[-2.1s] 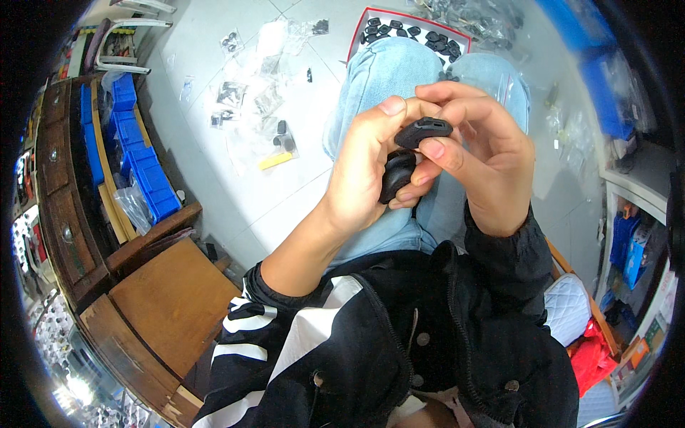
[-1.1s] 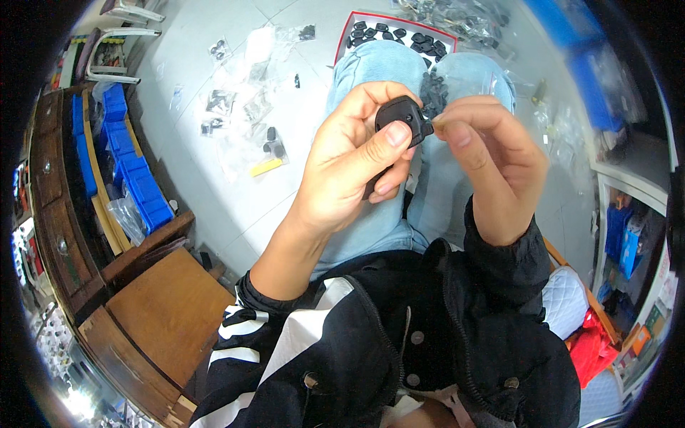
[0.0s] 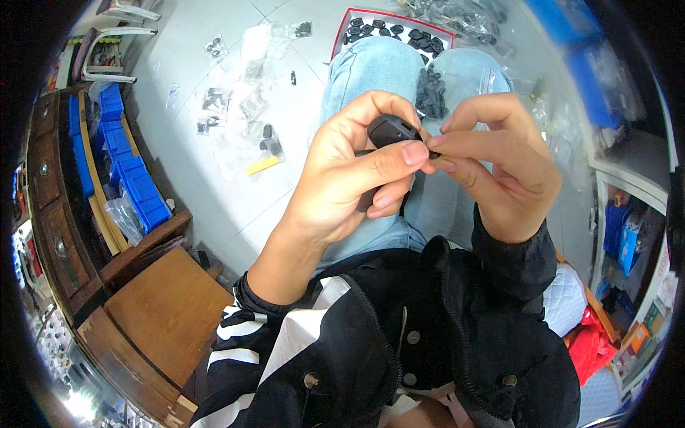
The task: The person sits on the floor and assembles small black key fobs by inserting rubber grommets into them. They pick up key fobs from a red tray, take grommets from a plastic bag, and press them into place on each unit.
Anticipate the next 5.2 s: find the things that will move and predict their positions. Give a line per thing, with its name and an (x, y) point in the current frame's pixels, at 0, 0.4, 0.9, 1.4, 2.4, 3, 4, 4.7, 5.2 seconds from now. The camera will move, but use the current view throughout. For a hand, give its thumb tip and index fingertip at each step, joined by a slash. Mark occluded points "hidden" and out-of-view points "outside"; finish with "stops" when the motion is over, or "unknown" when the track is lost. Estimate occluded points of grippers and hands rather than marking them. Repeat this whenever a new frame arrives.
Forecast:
black square key fob shell: (394, 133) (385, 134) (389, 139) (389, 139) (398, 142) (398, 140) (405, 127) (404, 145) (406, 141)
black key fob with printed label: hidden hidden hidden hidden hidden hidden (381, 177) (386, 200) (383, 197)
rounded black key fob: (367, 199) (366, 156) (374, 206) (378, 206) (382, 210) (385, 206) (368, 196) (371, 215) (370, 212)
small black rubber grommet: (433, 153) (430, 148) (429, 142) (426, 138) (445, 136) (429, 136) hidden hidden hidden
left hand: (420, 145)/(415, 124) (424, 148)/(410, 121) (422, 153)/(406, 122) (421, 150)/(405, 120) (421, 158)/(410, 121) (409, 149)/(411, 124) (388, 104)/(411, 118) (376, 111)/(413, 155) (335, 94)/(425, 149)
right hand: (441, 162)/(440, 144) (438, 160)/(434, 138) (442, 153)/(430, 133) (434, 150)/(425, 129) (450, 150)/(445, 133) (444, 145)/(443, 134) (446, 151)/(441, 113) (416, 177)/(420, 120) (412, 168)/(428, 119)

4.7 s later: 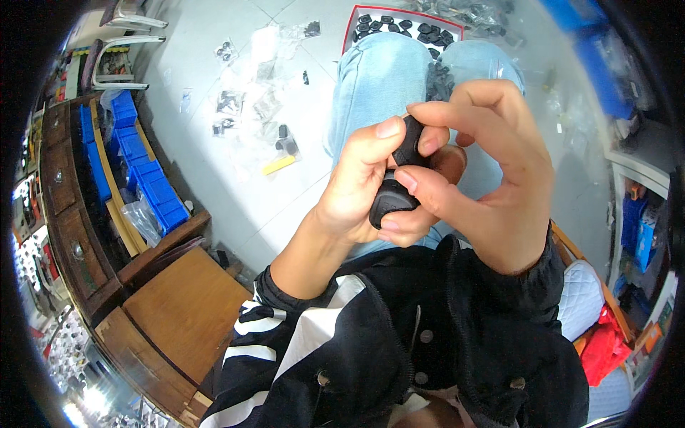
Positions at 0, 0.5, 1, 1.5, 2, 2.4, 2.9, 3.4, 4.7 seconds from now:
black square key fob shell: (410, 142) (412, 139) (390, 110) (331, 63) (351, 72) (395, 98) (514, 136) (514, 101) (445, 95)
black key fob with printed label: (394, 199) (391, 196) (379, 169) (339, 111) (348, 110) hidden hidden hidden hidden
rounded black key fob: (379, 214) (378, 211) (367, 188) (336, 131) (344, 128) hidden hidden hidden hidden
clear plastic zip bag: (474, 66) (474, 66) (474, 66) (474, 66) (474, 66) (474, 66) (474, 66) (489, 92) (464, 95)
left hand: (379, 110)/(420, 152) (338, 94)/(432, 146) (321, 73)/(444, 87) (249, 50)/(384, 29) (324, 55)/(383, 31) (399, 106)/(403, 78) (436, 147)/(427, 85) (475, 126)/(480, 68) (438, 122)/(431, 79)
right hand: (425, 174)/(425, 116) (420, 166)/(433, 115) (466, 112)/(465, 87) (393, 169)/(394, 147) (383, 161)/(385, 134) (419, 125)/(417, 97) (525, 147)/(530, 131) (525, 115)/(537, 112) (486, 110)/(486, 91)

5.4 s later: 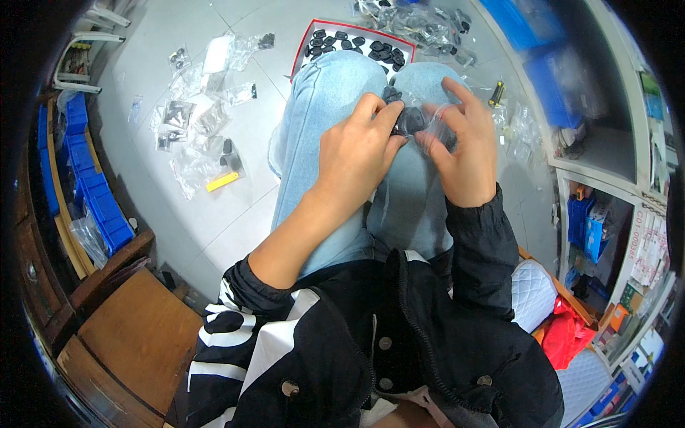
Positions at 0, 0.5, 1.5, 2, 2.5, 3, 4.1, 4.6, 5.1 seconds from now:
black square key fob shell: (410, 120) (407, 124) (439, 136) (459, 158) (465, 152) (474, 151) (427, 162) (415, 171) (454, 169)
rounded black key fob: hidden hidden (398, 189) (415, 214) (422, 211) (424, 211) hidden (384, 164) (426, 142)
left hand: (400, 141)/(399, 108) (399, 138)/(399, 109) (421, 123)/(431, 150) (443, 146)/(453, 178) (443, 137)/(446, 182) (448, 131)/(453, 183) unknown
right hand: (426, 138)/(430, 109) (428, 139)/(435, 119) (480, 150)/(443, 107) (500, 166)/(446, 116) (503, 162)/(452, 113) (506, 156)/(461, 108) (438, 169)/(431, 135) (375, 193)/(411, 137) (447, 155)/(426, 143)

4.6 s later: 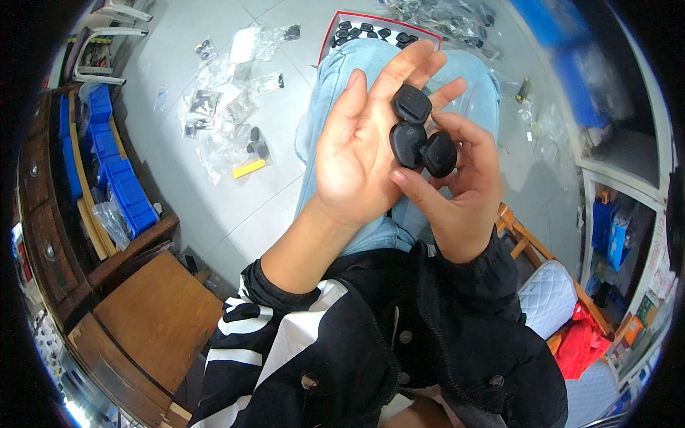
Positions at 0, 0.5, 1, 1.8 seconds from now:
black square key fob shell: (439, 154) (479, 153) (477, 160) hidden
black key fob with printed label: (412, 104) (417, 98) (421, 108) (466, 145)
rounded black key fob: (408, 144) (450, 125) (456, 128) (455, 176)
left hand: (349, 68)/(427, 47) (343, 69)/(421, 49) (400, 98)/(433, 50) (440, 162)/(456, 84)
right hand: (399, 175)/(435, 120) (470, 138)/(450, 127) (477, 138)/(454, 122) (472, 151)/(446, 122)

